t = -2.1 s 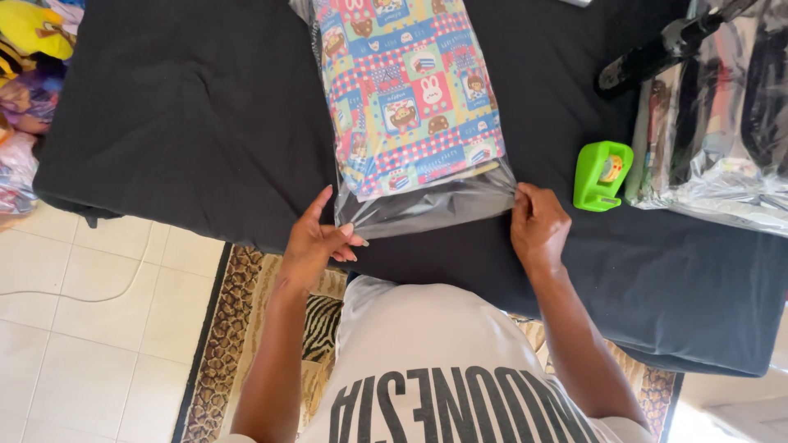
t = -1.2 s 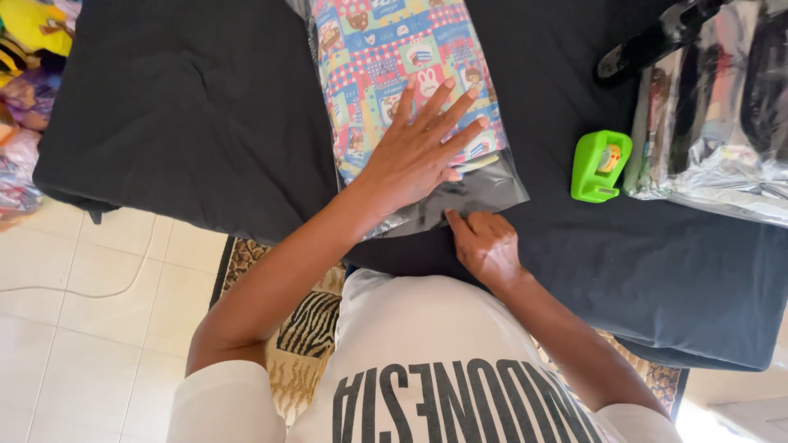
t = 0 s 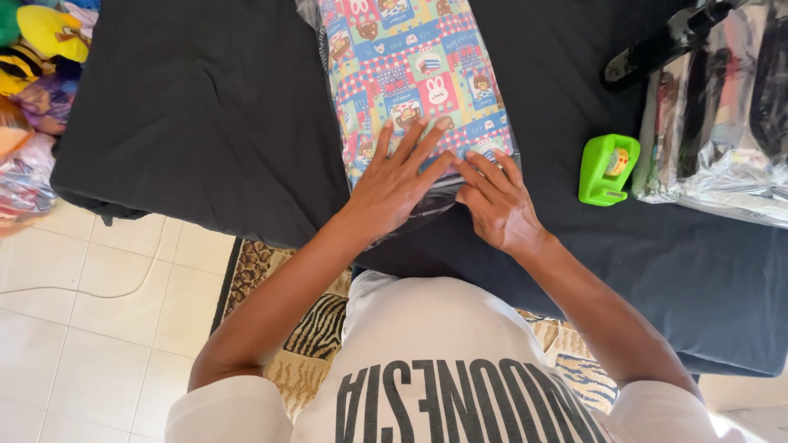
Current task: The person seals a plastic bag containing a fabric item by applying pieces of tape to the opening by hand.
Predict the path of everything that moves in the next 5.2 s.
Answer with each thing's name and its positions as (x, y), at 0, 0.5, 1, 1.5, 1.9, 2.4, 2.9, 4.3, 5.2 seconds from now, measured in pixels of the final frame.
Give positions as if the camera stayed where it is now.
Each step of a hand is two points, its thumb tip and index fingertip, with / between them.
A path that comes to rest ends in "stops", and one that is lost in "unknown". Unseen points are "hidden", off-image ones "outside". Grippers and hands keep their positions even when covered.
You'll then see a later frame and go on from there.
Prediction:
piece of clear tape: hidden hidden hidden hidden hidden hidden hidden (594, 220) (531, 176)
left hand: (419, 179)/(449, 154) (444, 216)/(434, 176) (446, 176)/(435, 178) (440, 167)/(432, 169) (450, 179)/(446, 163) (589, 199)/(632, 151) (590, 196)/(615, 156) (598, 220)/(574, 205) (531, 179)/(527, 182)
right hand: (453, 194)/(462, 191) (452, 174)/(461, 175) (459, 167)/(462, 172) (458, 153)/(471, 157) (624, 204)/(624, 197) (635, 202)/(614, 210) (635, 200)/(609, 211) (594, 232)/(578, 214) (533, 218)/(536, 179)

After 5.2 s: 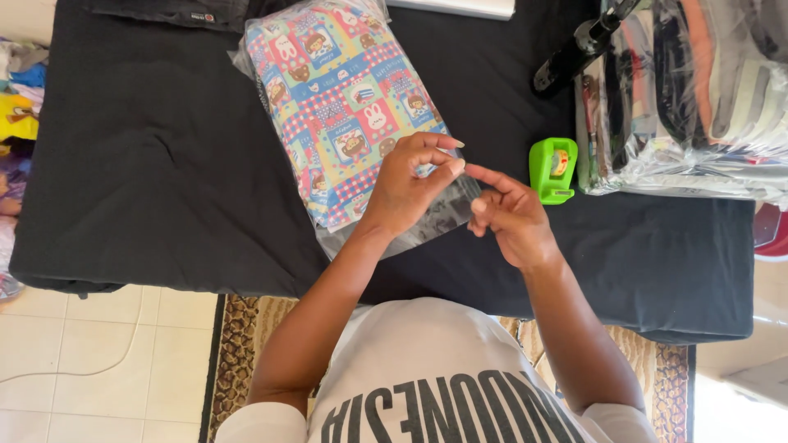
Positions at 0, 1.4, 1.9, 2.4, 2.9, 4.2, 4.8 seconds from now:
patterned fabric in clear plastic bag: (350, 113) (342, 111) (340, 107) (341, 110) (331, 112) stops
piece of clear tape: (464, 167) hidden hidden hidden hidden (391, 173) (376, 177)
left hand: (461, 169)/(459, 172) (386, 195)/(395, 148) (382, 184)/(400, 161) (376, 200)/(378, 156) (378, 190)/(375, 184) (364, 183)/(359, 187) (365, 179)/(360, 182)
right hand: (476, 207)/(474, 170) (398, 236)/(398, 235) (400, 228)/(396, 229) (400, 216)/(396, 220) (383, 212)/(389, 206) (390, 176)/(391, 158) (386, 191)/(393, 182)

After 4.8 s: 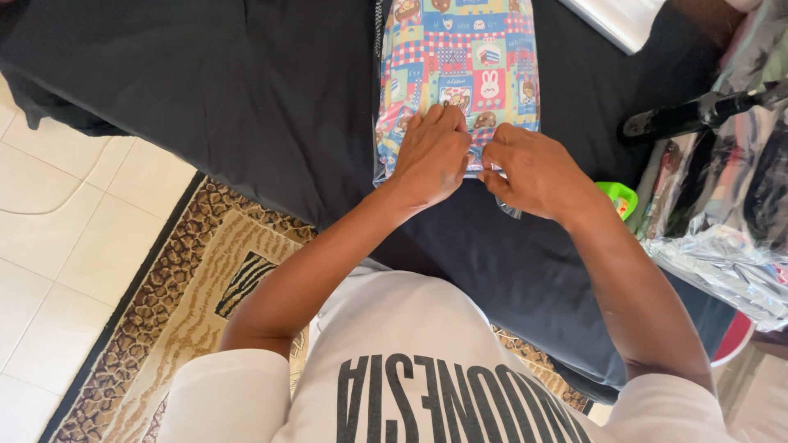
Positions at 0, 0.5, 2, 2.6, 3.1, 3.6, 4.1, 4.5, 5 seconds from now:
patterned fabric in clear plastic bag: (459, 68) (460, 67) (478, 66) (532, 70) (547, 76) stops
piece of clear tape: (481, 158) (475, 147) (474, 134) hidden hidden hidden hidden hidden hidden
piece of clear tape: hidden hidden hidden hidden hidden hidden (577, 259) (590, 255) (577, 239)
left hand: (468, 155)/(459, 155) (468, 155)/(458, 155) (465, 151)/(462, 152) (552, 174)/(557, 155) (590, 228)/(625, 201) (594, 221)/(623, 201) (590, 225)/(620, 199) (629, 232)/(612, 223) (590, 239)/(578, 237)
right hand: (485, 176)/(495, 170) (480, 163)/(496, 156) (483, 143)/(505, 125) (623, 259)/(623, 247) (622, 239)/(596, 241) (643, 265)/(612, 262) (581, 266)/(572, 267) (590, 278)/(585, 260) (565, 254)/(559, 240)

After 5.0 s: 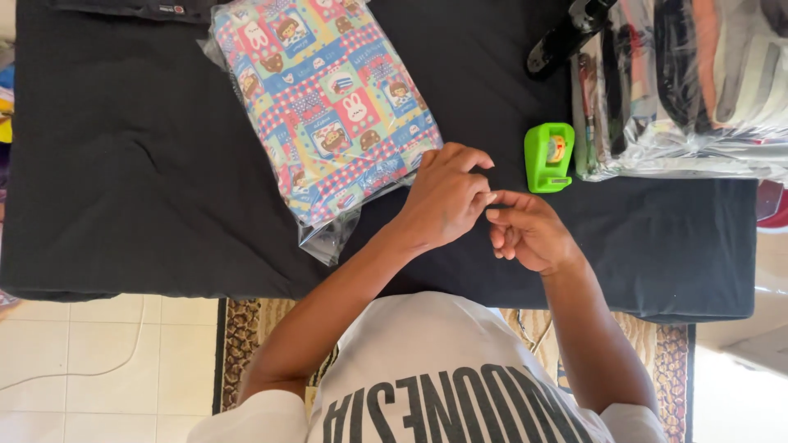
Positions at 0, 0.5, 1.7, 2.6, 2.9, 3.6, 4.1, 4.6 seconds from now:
patterned fabric in clear plastic bag: (325, 105) (325, 105) (342, 110) (346, 123) stops
piece of clear tape: (491, 197) (471, 167) (493, 175) (470, 190) (484, 187) (488, 169) (471, 131) (458, 124)
left hand: (490, 196)/(482, 199) (473, 165)/(468, 168) (430, 194)/(434, 184) (413, 248)/(432, 203) (415, 242)/(431, 204) (429, 227)/(430, 212) (430, 209)/(451, 167) (429, 207)/(416, 140)
right hand: (496, 214)/(486, 203) (471, 186)/(472, 168) (464, 203)/(497, 173) (439, 229)/(470, 190) (450, 232)/(484, 189) (448, 220)/(484, 174) (438, 197)/(471, 142) (422, 192)/(455, 138)

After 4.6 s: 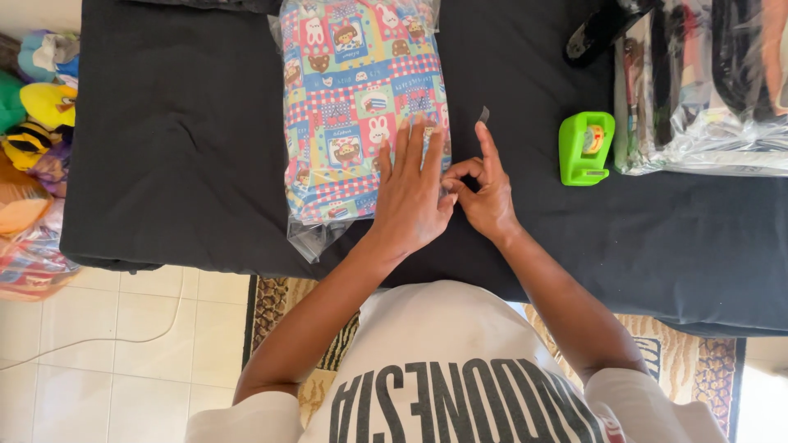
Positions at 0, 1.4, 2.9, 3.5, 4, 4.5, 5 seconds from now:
patterned fabric in clear plastic bag: (363, 111) (350, 107) (349, 105) (350, 107) (353, 93) stops
piece of clear tape: (484, 114) (438, 176) (431, 162) hidden hidden hidden hidden
left hand: (450, 198)/(438, 129) (425, 170)/(423, 102) (428, 163)/(421, 105) (428, 159)/(425, 107) (561, 163)/(581, 111) stops
right hand: (444, 183)/(480, 128) (443, 184)/(448, 180) (433, 170)/(446, 147) (488, 185)/(492, 171) (614, 161)/(592, 169) (609, 160)/(581, 171) (584, 194)/(568, 198)

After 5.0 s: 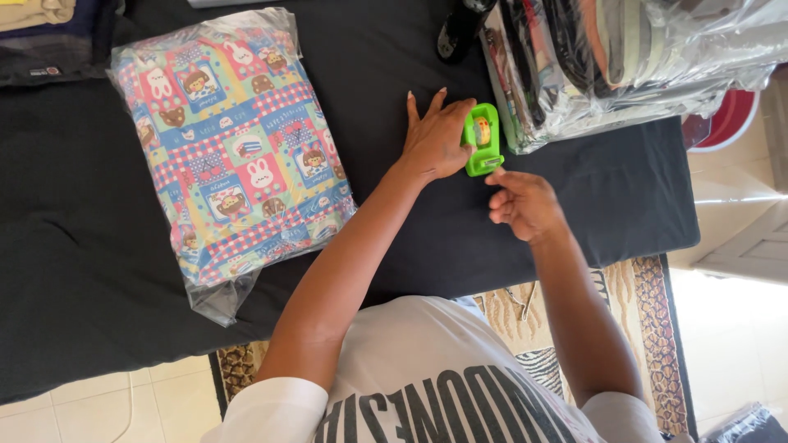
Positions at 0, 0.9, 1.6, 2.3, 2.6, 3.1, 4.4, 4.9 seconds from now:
piece of clear tape: hidden hidden hidden (481, 177) (482, 175) (436, 166) (413, 208) (328, 258)
left hand: (470, 147)/(470, 101) (470, 147)/(476, 104) (462, 152)/(475, 107) (467, 148)/(477, 104) (460, 146)/(482, 114) (420, 192)/(434, 150) (397, 208)/(410, 211) (324, 265)/(345, 272)
right hand: (504, 171)/(492, 178) (507, 155)/(504, 152) (500, 146)/(494, 154) (488, 182)/(481, 184) (514, 186)/(486, 167) (473, 203)/(444, 157) (423, 233)/(414, 203) (329, 259)/(323, 244)

